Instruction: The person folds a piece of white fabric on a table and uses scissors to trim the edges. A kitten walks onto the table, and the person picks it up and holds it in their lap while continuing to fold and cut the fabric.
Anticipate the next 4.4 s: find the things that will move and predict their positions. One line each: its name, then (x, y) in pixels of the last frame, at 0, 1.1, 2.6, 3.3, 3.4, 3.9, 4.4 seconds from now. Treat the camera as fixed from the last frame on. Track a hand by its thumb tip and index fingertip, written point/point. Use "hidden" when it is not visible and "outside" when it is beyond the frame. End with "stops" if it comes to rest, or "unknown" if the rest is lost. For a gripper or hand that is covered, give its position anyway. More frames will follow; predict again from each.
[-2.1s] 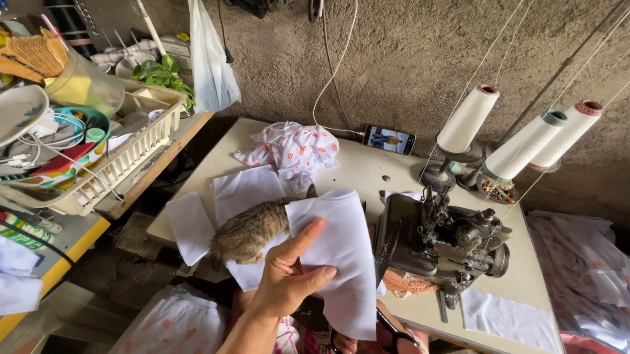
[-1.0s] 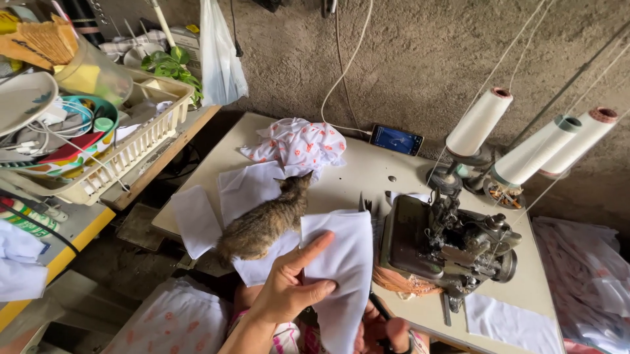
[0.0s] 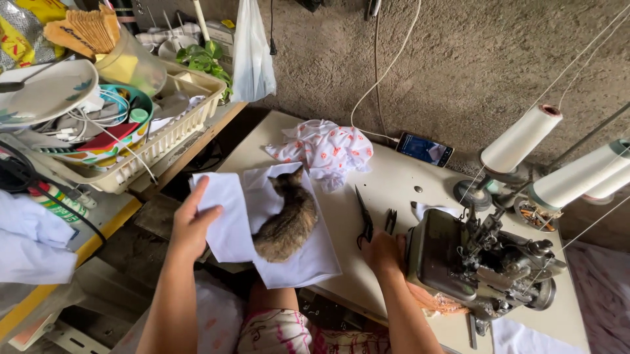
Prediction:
large black scissors: (366, 220) (374, 224) (374, 224) (405, 261) (416, 291) (394, 319) (382, 320)
folded white fabric piece: (224, 216) (433, 335) outside stops
folded white fabric piece: (228, 215) (228, 215) (226, 217) (305, 214) (307, 214) stops
left hand: (219, 209)/(204, 182) (347, 274)/(351, 239) (200, 213)/(193, 189) (288, 203)/(288, 180) (292, 201)/(291, 183) (298, 207)/(290, 180) (297, 212)/(278, 178)
right hand: (362, 238)/(372, 241) (434, 328)/(421, 323) (371, 255)/(378, 246) (406, 284)/(399, 289) (451, 327)/(412, 325) outside/(397, 346) outside/(387, 338)

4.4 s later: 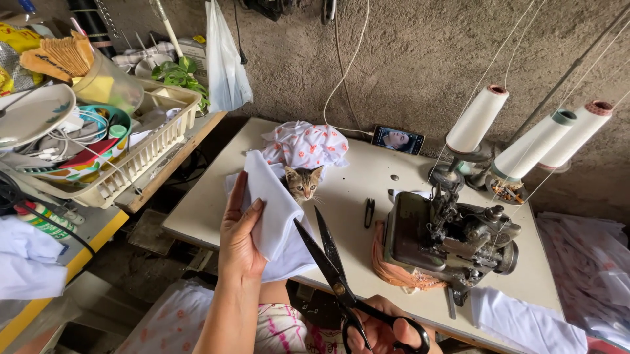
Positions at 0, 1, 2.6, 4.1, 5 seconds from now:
large black scissors: (342, 290) (335, 288) (345, 301) (325, 333) (346, 299)
folded white fabric piece: (272, 206) (282, 217) (270, 213) (300, 275) (283, 217)
left hand: (260, 203)/(243, 175) (271, 213)/(248, 189) (252, 205)/(239, 185) (298, 264)/(288, 245) (262, 203)/(265, 186)
right hand: (402, 321)/(349, 307) (377, 331)/(330, 313) (394, 352)/(354, 340) (325, 350)/(336, 332) (395, 327)/(344, 320)

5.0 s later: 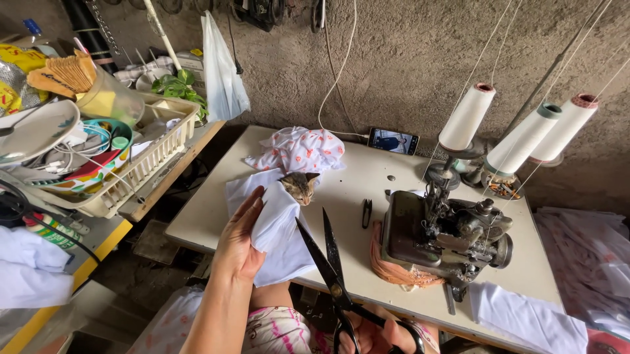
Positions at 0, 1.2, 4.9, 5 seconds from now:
large black scissors: (340, 293) (339, 286) (372, 272) (369, 271)
folded white fabric piece: (276, 216) (273, 215) (328, 265) (328, 266)
left hand: (258, 205)/(261, 189) (269, 224)/(252, 184) (321, 293)/(314, 236) (321, 294)/(314, 236)
right hand: (387, 318)/(339, 314) (392, 299)/(344, 281) (392, 302)/(349, 288) (387, 304)/(365, 310)

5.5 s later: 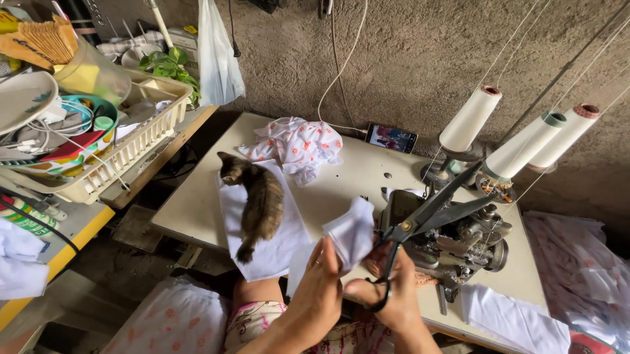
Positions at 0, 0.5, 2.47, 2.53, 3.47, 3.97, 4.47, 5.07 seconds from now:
large black scissors: (404, 229) (381, 230) (343, 299) (348, 300) (352, 295) (348, 292) (360, 299) (410, 300)
folded white fabric piece: (345, 241) (332, 252) (287, 216) (290, 219) (305, 225) (308, 225) (322, 232) (407, 271)
left hand: (340, 273)/(328, 241) (325, 287)/(318, 253) (273, 221)/(261, 181) (278, 228)/(263, 183) (300, 252)/(280, 203) (298, 240)/(284, 209) (316, 256)/(290, 206) (367, 298)/(363, 241)
right hand: (347, 281)/(362, 251) (326, 281)/(335, 259) (394, 323)/(387, 302) (405, 329)/(357, 326) (398, 329)/(373, 328) (385, 330)/(395, 335) (363, 336)/(359, 342) (420, 334)/(386, 329)

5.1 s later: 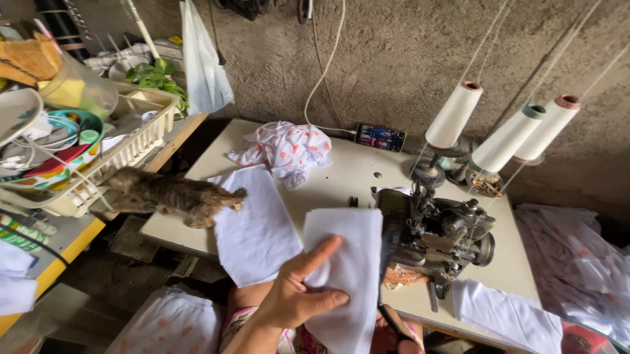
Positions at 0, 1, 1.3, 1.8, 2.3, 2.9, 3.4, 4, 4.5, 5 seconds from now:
large black scissors: (386, 300) outside outside (323, 270) (254, 199) (332, 228) (330, 220) (331, 229) stops
folded white fabric piece: (343, 273) (561, 325) (544, 331) (479, 294) stops
tabby kitten: (175, 195) (175, 195) (175, 195) (175, 195) (175, 195) (175, 195) (175, 195) (187, 205) (198, 206) (150, 302)
left hand: (344, 300)/(338, 242) (525, 321)/(590, 295) (485, 313)/(527, 304) (324, 301)/(332, 296) (289, 322)/(294, 320) (271, 226)/(262, 213) (247, 225)/(235, 219) (185, 191)/(159, 220) (182, 179)/(174, 193) (124, 289)/(110, 267)
right hand: (395, 334)/(364, 331) outside outside (331, 295)/(343, 302) (267, 225)/(276, 223) (335, 252)/(345, 252) (324, 250)/(332, 245) (280, 248)/(296, 244) (282, 244)/(297, 242) (285, 243)/(298, 245)

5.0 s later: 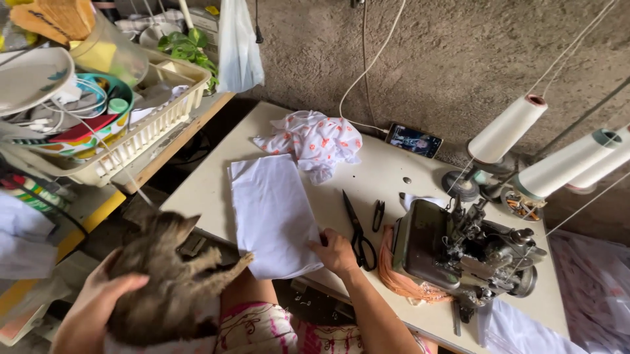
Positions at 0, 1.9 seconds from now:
tabby kitten: (162, 280) (174, 328)
left hand: (145, 275)/(131, 248) (146, 324)/(131, 318)
right hand: (308, 242)/(320, 245) (262, 262)/(272, 233)

